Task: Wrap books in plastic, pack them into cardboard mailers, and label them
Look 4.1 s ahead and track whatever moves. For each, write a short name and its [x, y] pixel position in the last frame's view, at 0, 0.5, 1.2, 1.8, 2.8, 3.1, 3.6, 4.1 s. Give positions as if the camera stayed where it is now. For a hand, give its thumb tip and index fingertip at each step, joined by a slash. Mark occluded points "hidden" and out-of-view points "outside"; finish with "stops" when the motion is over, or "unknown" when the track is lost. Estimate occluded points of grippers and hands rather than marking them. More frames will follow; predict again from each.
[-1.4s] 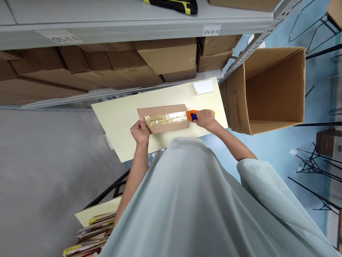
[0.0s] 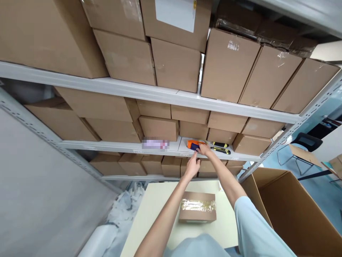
left hand: [198, 161]/[198, 151] [188, 198]/[184, 188] [202, 203]/[183, 197] [191, 203]/[189, 201] [187, 223]/[183, 216] [185, 218]/[182, 205] [190, 202]/[192, 193] [193, 220]/[192, 211]
right hand: [197, 149]/[198, 146] [212, 170]/[213, 162] [207, 200]/[220, 195] unknown

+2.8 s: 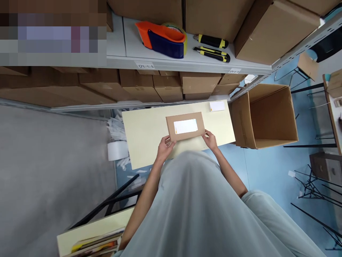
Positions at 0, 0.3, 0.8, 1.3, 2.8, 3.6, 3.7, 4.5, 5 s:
white shipping label with yellow mark: hidden hidden hidden hidden [216, 105] [225, 103] [227, 105] [238, 114] [209, 118]
left hand: [175, 141]/[170, 137] [172, 139]/[165, 129] [174, 126]/[175, 118] [181, 139]/[178, 132] [215, 119]/[215, 117] [220, 112]/[219, 105] [220, 112]/[220, 105] [227, 113]/[224, 112] [216, 122]/[210, 128]
right hand: [202, 134]/[202, 130] [203, 134]/[205, 132] [201, 139]/[203, 133] [202, 125]/[202, 117] [211, 111]/[208, 111] [233, 102]/[231, 105] [234, 104]/[232, 108] [241, 116]/[235, 117] [218, 127]/[215, 125]

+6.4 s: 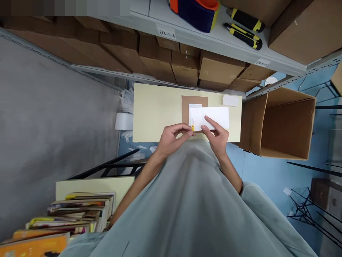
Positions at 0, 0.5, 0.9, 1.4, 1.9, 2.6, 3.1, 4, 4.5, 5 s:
white shipping label with yellow mark: [209, 119] [213, 122] [202, 133] [206, 135] [212, 125] [218, 120] [205, 119] [207, 120] [203, 123] [186, 134]
white label backing paper: hidden hidden hidden hidden [194, 127] [107, 103] [75, 69] hidden hidden hidden
left hand: [195, 132]/[191, 134] [203, 133]/[199, 135] [200, 134]/[200, 136] [203, 138]/[204, 140] [184, 135]/[181, 138] [97, 100]/[98, 106] [99, 68]/[95, 67] [198, 127]/[198, 129] [198, 126]/[194, 128] unknown
right hand: [202, 126]/[203, 117] [209, 126]/[206, 118] [202, 137]/[198, 134] [210, 134]/[209, 136] [224, 124]/[223, 128] [222, 119]/[222, 122] [214, 121]/[213, 124] [213, 121]/[212, 125] [212, 124]/[212, 126] [194, 142]/[192, 148]

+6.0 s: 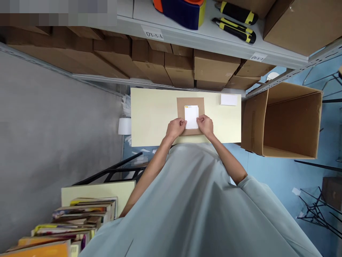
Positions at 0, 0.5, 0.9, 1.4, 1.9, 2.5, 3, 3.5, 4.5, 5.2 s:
small brown cardboard mailer box: [191, 116] [191, 116] [191, 116] [191, 116] [191, 116] [191, 116] [191, 116] [191, 116] [161, 112] hidden
orange and blue tape dispenser: [179, 10] [179, 10] [179, 10] [179, 10] [179, 10] [179, 10] [179, 10] [179, 10] [179, 10] outside
white shipping label with yellow mark: [191, 117] [192, 117] [192, 118] [192, 117] [192, 117] [192, 117] [192, 117] [192, 117] [173, 112] [165, 108]
left hand: [185, 122]/[185, 126] [185, 122]/[186, 125] [187, 121]/[186, 118] [190, 124]/[188, 111] [190, 122]/[189, 111] [191, 117]/[189, 106] [190, 129]/[189, 118] [187, 120]/[189, 110] [156, 111]/[160, 106] [146, 69]/[156, 61]
right hand: [198, 119]/[197, 121] [198, 119]/[197, 121] [199, 120]/[198, 117] [195, 120]/[193, 110] [194, 123]/[195, 112] [194, 124]/[194, 113] [193, 123]/[195, 112] [193, 119]/[195, 109] [171, 133]/[172, 132] [167, 12]/outside

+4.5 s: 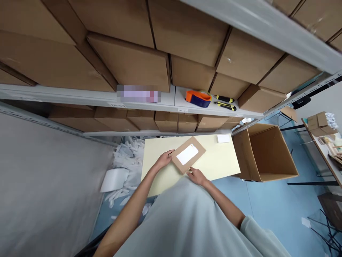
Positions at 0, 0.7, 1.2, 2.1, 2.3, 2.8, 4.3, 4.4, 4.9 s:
small brown cardboard mailer box: [188, 155] [181, 152] stops
orange and blue tape dispenser: [198, 99] [194, 97] [197, 108] [185, 155] [184, 158] [184, 162] [195, 180] [192, 181] [192, 181]
left hand: [174, 156]/[175, 151] [183, 130]/[188, 125] [183, 141]/[186, 135] [178, 172]/[180, 167] [176, 174]/[178, 169] [163, 170]/[163, 158] [160, 184]/[163, 184] [159, 183]/[161, 183] [163, 177]/[165, 177]
right hand: [188, 173]/[187, 172] [195, 104]/[198, 96] [198, 116]/[198, 109] [183, 164]/[180, 161] [180, 167]/[177, 165] [183, 174]/[183, 168] [194, 188]/[197, 181] [192, 189]/[195, 182] [191, 189]/[195, 179]

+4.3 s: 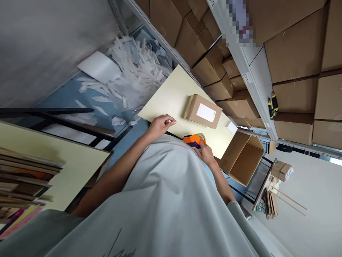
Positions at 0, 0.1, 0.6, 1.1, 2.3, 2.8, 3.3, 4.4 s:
small brown cardboard mailer box: [204, 111] [204, 111] [204, 111] [204, 111] [208, 116] [209, 117] [209, 118] hidden
orange and blue tape dispenser: [194, 141] [192, 141] [190, 140] [188, 135] [191, 134] [201, 145] [220, 137] [194, 134]
white shipping label with yellow mark: [206, 112] [206, 112] [206, 112] [206, 112] [208, 116] [210, 117] [210, 118] hidden
left hand: [175, 122]/[174, 124] [174, 120]/[173, 122] [179, 118]/[177, 119] [181, 114]/[179, 114] [193, 119]/[191, 118] [197, 119]/[191, 117] [197, 119]/[192, 117] unknown
right hand: [193, 147]/[196, 144] [190, 147]/[194, 143] [188, 146]/[194, 141] [184, 139]/[190, 138] [187, 140]/[190, 138] [200, 150]/[200, 148] [221, 141]/[220, 138] [196, 139]/[193, 134]

